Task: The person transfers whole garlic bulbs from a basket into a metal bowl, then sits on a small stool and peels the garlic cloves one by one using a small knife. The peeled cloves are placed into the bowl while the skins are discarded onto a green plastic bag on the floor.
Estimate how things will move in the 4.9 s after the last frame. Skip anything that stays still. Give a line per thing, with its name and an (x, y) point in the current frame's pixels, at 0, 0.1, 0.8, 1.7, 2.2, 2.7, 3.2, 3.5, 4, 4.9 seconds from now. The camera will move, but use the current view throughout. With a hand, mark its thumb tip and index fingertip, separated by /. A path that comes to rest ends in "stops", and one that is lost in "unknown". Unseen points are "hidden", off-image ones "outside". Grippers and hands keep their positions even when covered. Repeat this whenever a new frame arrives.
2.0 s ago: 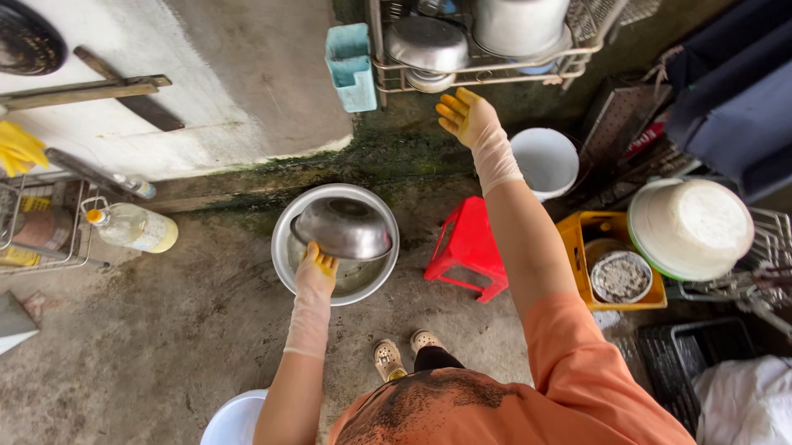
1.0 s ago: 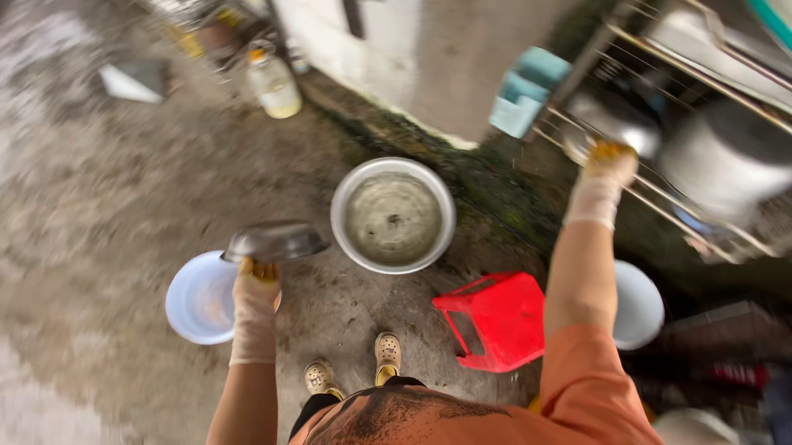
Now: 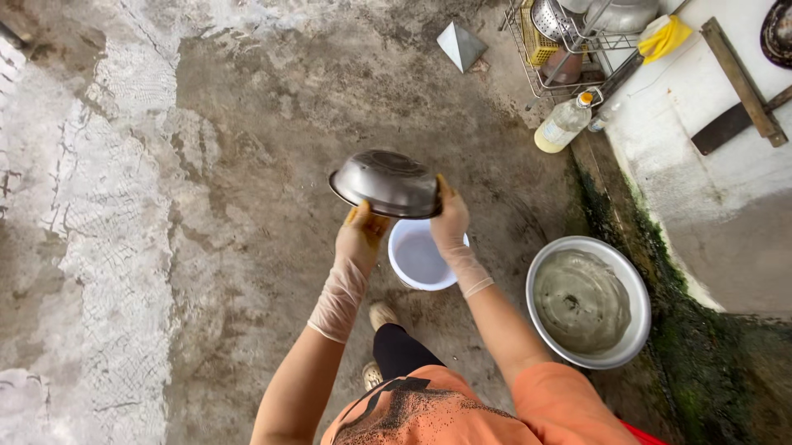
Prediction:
small steel bowl: (386, 185) (388, 173) (349, 19) outside outside outside outside outside outside outside
left hand: (362, 198)/(371, 196) (366, 190)/(380, 193) (269, 62)/(278, 67) outside outside outside outside outside outside outside
right hand: (433, 194)/(440, 175) (436, 182)/(442, 164) (359, 48)/(347, 56) outside outside outside outside outside outside outside

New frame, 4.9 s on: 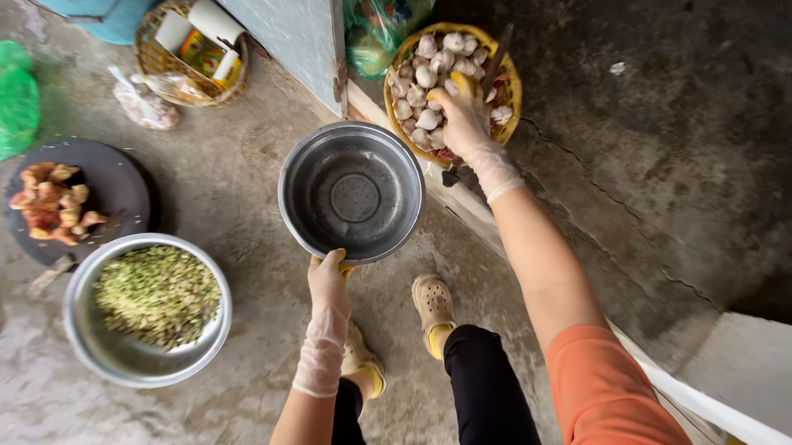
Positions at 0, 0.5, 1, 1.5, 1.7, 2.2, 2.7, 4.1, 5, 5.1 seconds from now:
small steel bowl: (351, 193) (342, 174) (347, 166) (348, 166) (347, 165) (346, 167) (351, 171) stops
brownish garlic bulb: hidden hidden (358, 169) (340, 189) stops
pinkish white garlic bulb: hidden hidden hidden hidden hidden hidden (374, 147) (322, 208) stops
left hand: (339, 249)/(338, 238) (334, 222)/(335, 219) (341, 213)/(340, 202) (339, 215)/(340, 209) stops
right hand: (454, 122)/(433, 96) (448, 96)/(432, 74) (364, 176)/(358, 165) (428, 138)/(403, 99) (424, 135)/(412, 107) (423, 134)/(415, 120) (386, 162)/(378, 127) (427, 126)/(414, 109) (412, 111)/(409, 85) (400, 106)/(395, 83)

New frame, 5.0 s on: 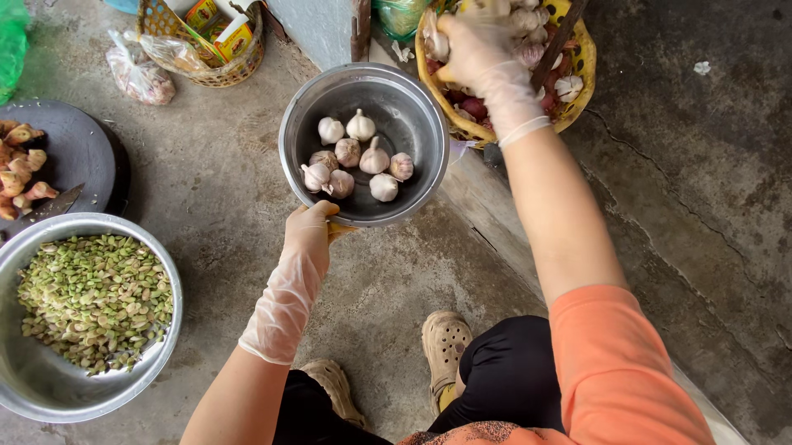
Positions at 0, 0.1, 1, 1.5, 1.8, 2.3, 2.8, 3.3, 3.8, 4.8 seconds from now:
small steel bowl: (364, 145) (361, 147) (355, 148) (356, 149) (360, 147) (358, 144) (360, 145) (359, 147) (358, 146) (333, 119)
purple-striped garlic bulb: (530, 54) (530, 54) (530, 54) (530, 54) (530, 54) (522, 58) (508, 62) (497, 66) (502, 56) (389, 127)
left hand: (332, 203)/(339, 201) (331, 205)/(337, 202) (326, 207)/(331, 207) (325, 208)/(331, 204) (330, 204)/(334, 201) (329, 203)/(334, 203) (331, 203)/(335, 201) (331, 205)/(335, 202) (329, 205)/(332, 199) (317, 196)/(318, 191)
right hand: (448, 80)/(448, 45) (433, 73)/(431, 39) (450, 66)/(468, 57) (461, 58)/(464, 27) (401, 118)/(388, 78) (519, 70)/(523, 44) (502, 90)/(498, 70) (502, 78)/(494, 54) (476, 80)/(486, 41) (494, 40)/(483, 37)

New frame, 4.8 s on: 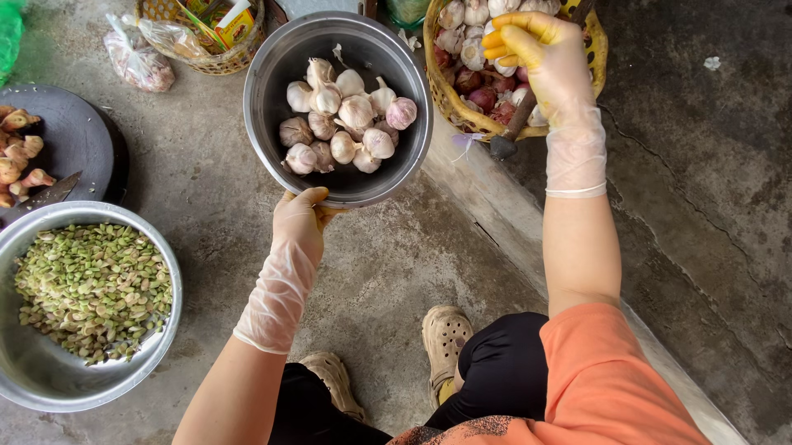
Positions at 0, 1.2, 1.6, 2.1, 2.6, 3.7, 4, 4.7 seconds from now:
small steel bowl: (338, 109) (342, 123) (323, 112) (289, 147) (231, 283) hidden hidden hidden
left hand: (320, 188)/(321, 182) (324, 193)/(325, 186) (309, 187)/(308, 179) (282, 223)/(282, 214) (234, 402)/(238, 380) unknown
right hand: (506, 29)/(494, 25) (375, 112)/(370, 59) (369, 81)/(367, 51) (355, 103)/(352, 102) (319, 199)/(320, 177) unknown

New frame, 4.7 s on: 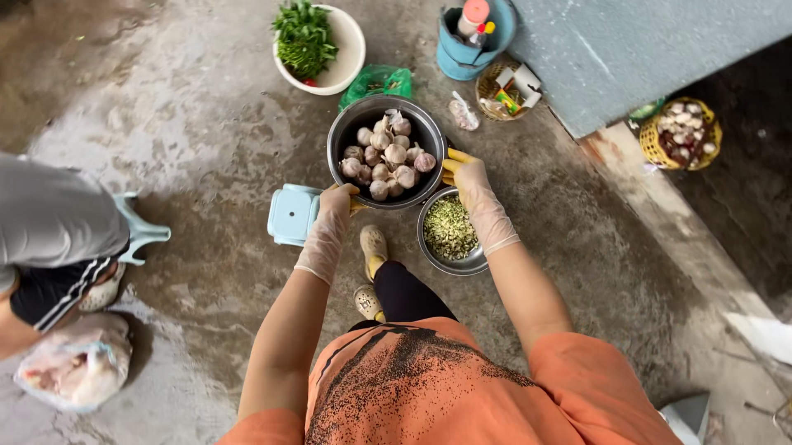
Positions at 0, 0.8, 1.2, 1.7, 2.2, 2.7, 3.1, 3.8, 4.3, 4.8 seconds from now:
small steel bowl: (386, 152) (357, 38) (371, 11) (380, 29) (402, 77) stops
small paring knife: hidden hidden hidden hidden hidden hidden hidden hidden (401, 125) (394, 101)
small white garlic bulb: hidden hidden hidden hidden hidden hidden hidden hidden (391, 85) (373, 96)
left hand: (355, 186)/(357, 182) (340, 79)/(344, 83) (353, 45)/(355, 49) (359, 55)/(360, 57) (379, 89)/(380, 90) (381, 87)/(382, 89) (371, 78)/(373, 84) (359, 69)/(357, 74) (395, 95)/(394, 91) (375, 98)/(376, 95)
right hand: (444, 159)/(443, 150) (443, 83)/(436, 88) (449, 81)/(444, 86) (399, 94)/(396, 98) (403, 101)/(404, 102) (446, 157)/(448, 156) (405, 180)/(407, 181) (402, 160)/(406, 162) (404, 120)/(402, 120) (389, 107)/(392, 103)

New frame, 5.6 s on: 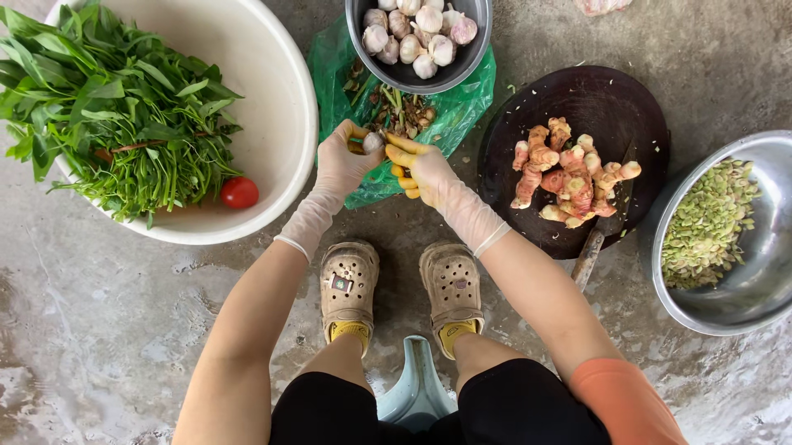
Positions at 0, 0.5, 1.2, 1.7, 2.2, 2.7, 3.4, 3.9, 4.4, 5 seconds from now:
small paring knife: (391, 138) (392, 134) (385, 137) (400, 121) (387, 124) (398, 135) (384, 133) (396, 134) (404, 129) (386, 133)
small white garlic bulb: (372, 143) (378, 146) (367, 139) (374, 128) (372, 127) (364, 125) (371, 134) (373, 127) (380, 131) (378, 137)
left hand: (382, 150)/(367, 144) (374, 127)/(383, 137) (379, 146)/(364, 143) (370, 132)/(367, 117) (378, 125)/(372, 123) (365, 122)/(357, 121) (375, 135)/(373, 125) (374, 132)/(371, 123) (374, 134)/(378, 121) (376, 126)/(385, 127)
right hand: (388, 148)/(383, 134) (395, 144)/(387, 133) (386, 139)/(381, 133) (409, 130)/(403, 115) (389, 136)/(387, 118) (399, 140)/(400, 136) (395, 146)/(390, 133) (401, 135)/(392, 130) (405, 141)/(401, 127) (401, 146)/(388, 123)

